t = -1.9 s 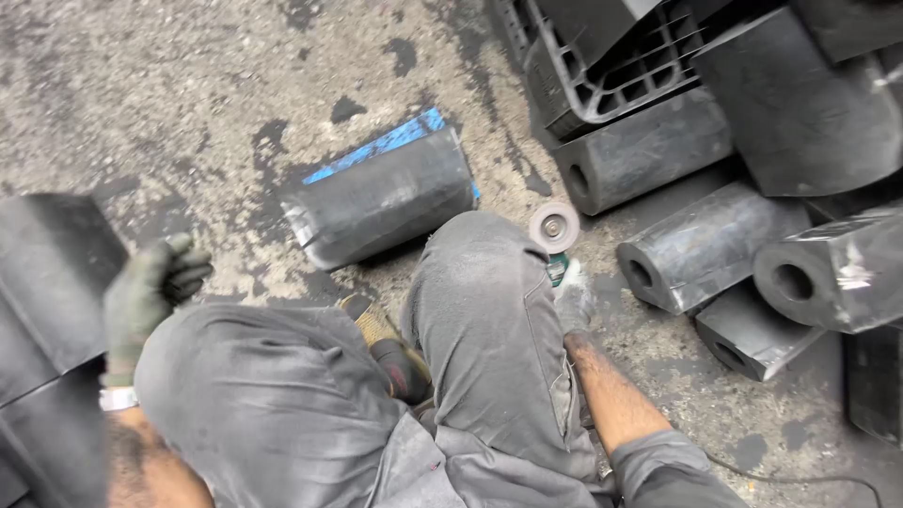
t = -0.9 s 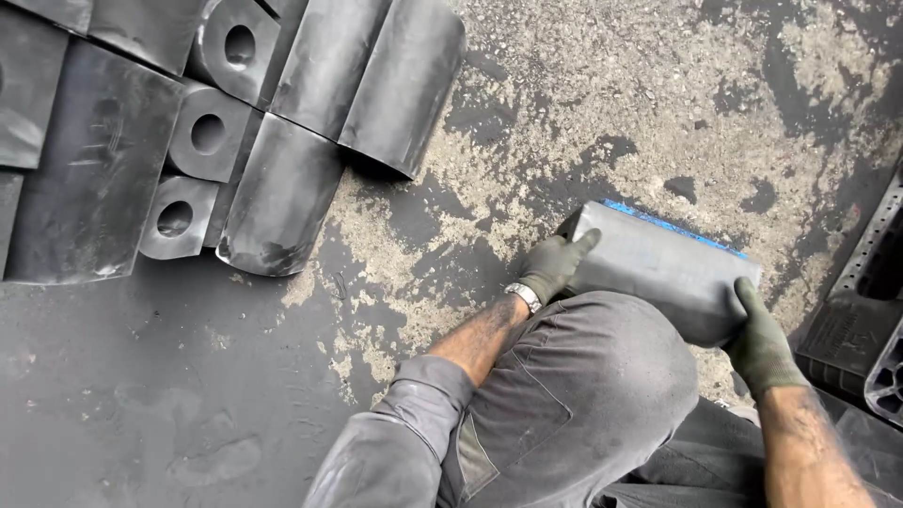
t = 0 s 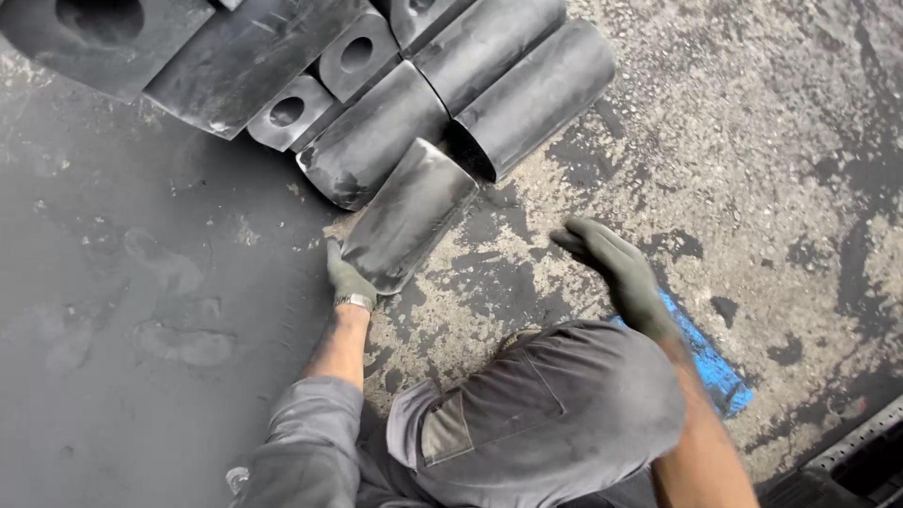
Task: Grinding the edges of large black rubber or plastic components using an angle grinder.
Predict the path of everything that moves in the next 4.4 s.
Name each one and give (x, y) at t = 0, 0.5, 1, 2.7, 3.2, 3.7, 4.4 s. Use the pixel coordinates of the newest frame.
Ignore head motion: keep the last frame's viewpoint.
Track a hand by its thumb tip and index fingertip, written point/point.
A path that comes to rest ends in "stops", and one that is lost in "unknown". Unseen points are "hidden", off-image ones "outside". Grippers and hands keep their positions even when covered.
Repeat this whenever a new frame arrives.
black D-shaped rubber block with scuffed edges: (409, 216) (428, 194) (471, 171) stops
left hand: (330, 243)/(358, 241) (345, 204)/(381, 208) (432, 151)/(434, 152) outside unknown
right hand: (592, 233)/(571, 219) (647, 282)/(622, 279) (735, 415)/(720, 391) outside outside outside outside

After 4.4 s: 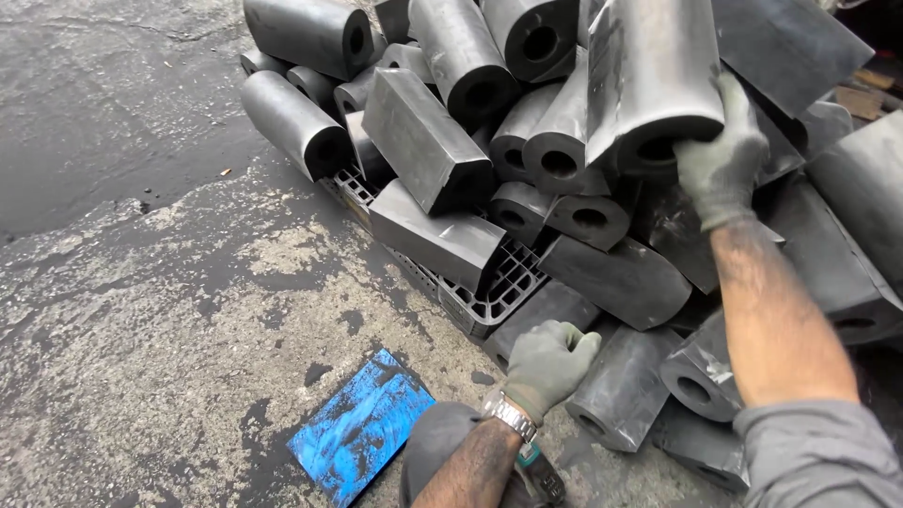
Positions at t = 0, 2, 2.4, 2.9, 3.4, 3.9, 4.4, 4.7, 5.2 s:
black D-shaped rubber block with a round bore: (652, 85) hidden (568, 322) (362, 426) (330, 399) (319, 409) (324, 414) (324, 419) (331, 424)
teal angle grinder with green disc: hidden hidden hidden hidden hidden (509, 423) (537, 442) (532, 440) (557, 373)
left hand: (598, 337)/(583, 353) (295, 461)/(305, 463) (324, 450)/(335, 449) (361, 442)/(328, 420) (307, 418)/(284, 427) (357, 445)/(320, 424) (372, 445)/(338, 443) (371, 449)/(336, 443) (374, 464)/(344, 458)

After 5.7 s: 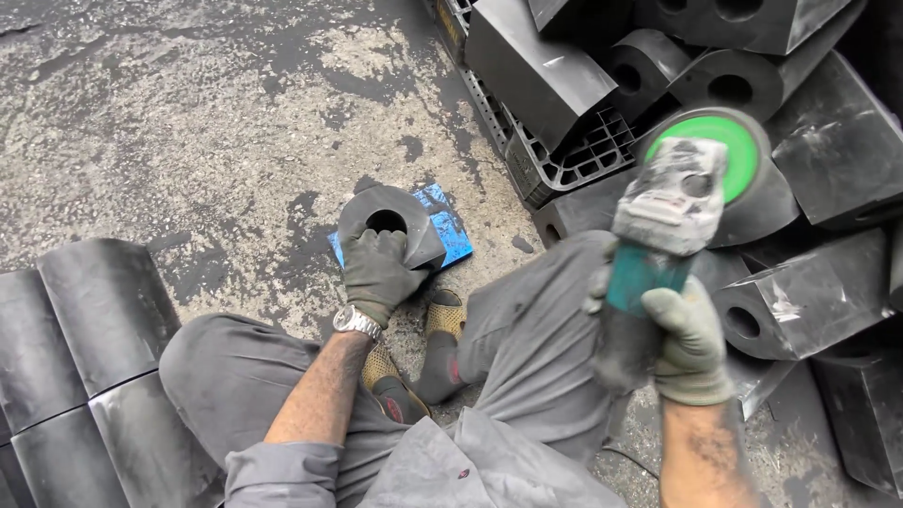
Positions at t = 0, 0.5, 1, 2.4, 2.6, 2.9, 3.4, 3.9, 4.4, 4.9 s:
teal angle grinder with green disc: (659, 247) (527, 308) (505, 333) (464, 356) (459, 356) (466, 353) (461, 349) (454, 349) (445, 346) (477, 343)
left hand: (427, 271)/(401, 251) (430, 276)/(403, 256) (495, 396)/(491, 412) (481, 430)/(487, 440) (470, 427)/(487, 439) (475, 423)/(488, 437) (469, 416)/(494, 427) (465, 416)/(490, 425) (457, 412)/(484, 420) (485, 407)/(505, 423)
right hand: (643, 293)/(609, 249) (527, 332)/(504, 313) (504, 330)/(485, 344) (454, 356)/(446, 368) (452, 355)/(446, 370) (462, 353)/(454, 372) (459, 350)/(452, 364) (450, 352)/(443, 367) (439, 349)/(434, 369) (477, 341)/(469, 361)

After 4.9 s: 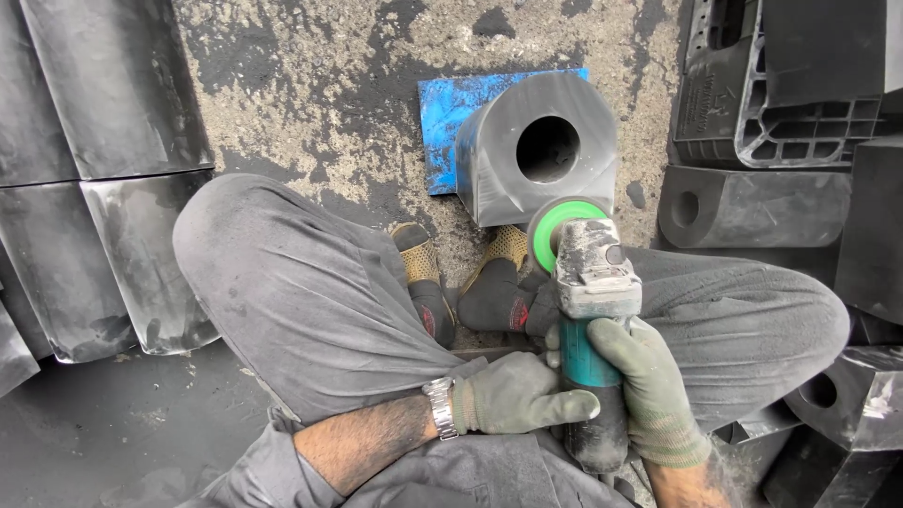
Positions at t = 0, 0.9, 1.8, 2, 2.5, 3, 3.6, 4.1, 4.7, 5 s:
black D-shaped rubber block with a round bore: (539, 150) (539, 150) (537, 144) (527, 153) (523, 160) stops
teal angle grinder with green disc: (594, 322) (678, 333) (628, 339) (616, 341) (582, 337) (603, 317) (589, 327) (603, 324) (583, 319) (602, 325)
left hand: (589, 409)/(570, 405) (564, 282)/(531, 259) (515, 147)/(489, 63) (513, 136)/(529, 54) (516, 143)/(562, 70) stops
right hand: (604, 325)/(568, 331) (681, 335)/(653, 312) (620, 341)/(604, 322) (609, 345)/(591, 326) (568, 347)/(560, 337) (586, 326)/(581, 313) (573, 334)/(572, 313) (582, 331)/(582, 319) (565, 327)/(567, 303) (586, 334)/(586, 317)

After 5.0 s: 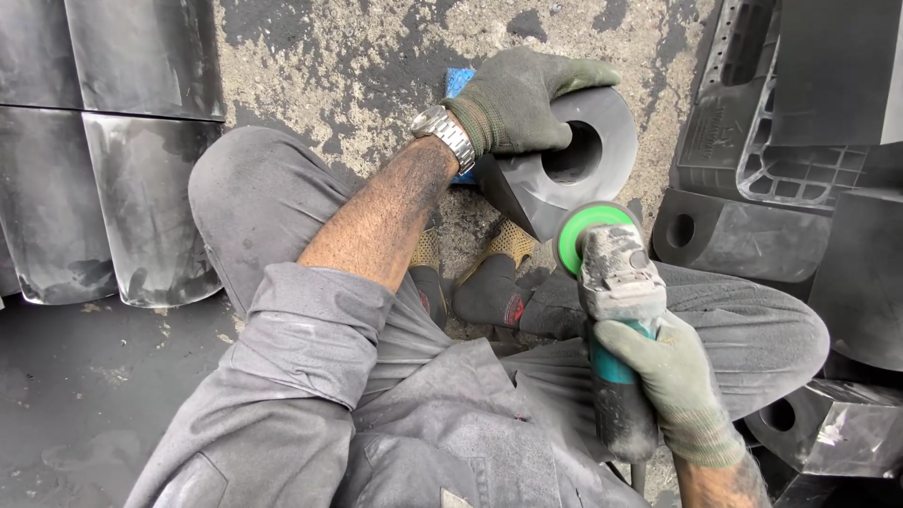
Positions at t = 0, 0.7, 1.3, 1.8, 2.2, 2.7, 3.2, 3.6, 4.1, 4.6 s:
teal angle grinder with green disc: (619, 322) (598, 300) (612, 315) (612, 305) (609, 315) (615, 323) (613, 323) (595, 329) (606, 324) (608, 312)
left hand: (562, 135)/(609, 69) (560, 136)/(613, 70) (562, 136)/(611, 70) (596, 84)/(594, 67) (594, 85)/(594, 71) (592, 86)/(598, 73) (591, 88)/(599, 73) (591, 91)/(601, 70) (584, 101)/(598, 68) (588, 104)/(600, 71)
right hand: (604, 328)/(601, 315) (581, 307)/(578, 289) (598, 322)/(592, 310) (598, 312)/(594, 302) (600, 323)/(594, 309) (605, 327)/(593, 317) (602, 328)/(590, 317) (584, 339)/(575, 325) (590, 330)/(580, 322) (589, 321)/(579, 313)

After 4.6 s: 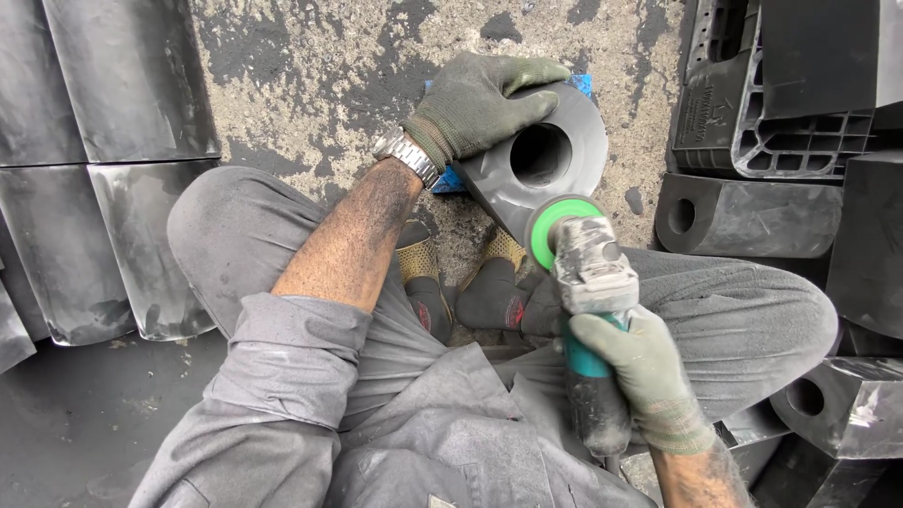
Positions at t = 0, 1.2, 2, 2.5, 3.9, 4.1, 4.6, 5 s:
teal angle grinder with green disc: (594, 316) (559, 321) (623, 286) (616, 304) (587, 341) (587, 330) (615, 322) (613, 302)
right hand: (574, 328)/(567, 318) (548, 329)/(545, 308) (608, 294)/(593, 291) (600, 313)/(588, 304) (572, 354)/(567, 330) (573, 341)/(567, 320) (607, 324)/(592, 315) (601, 310)/(593, 296)

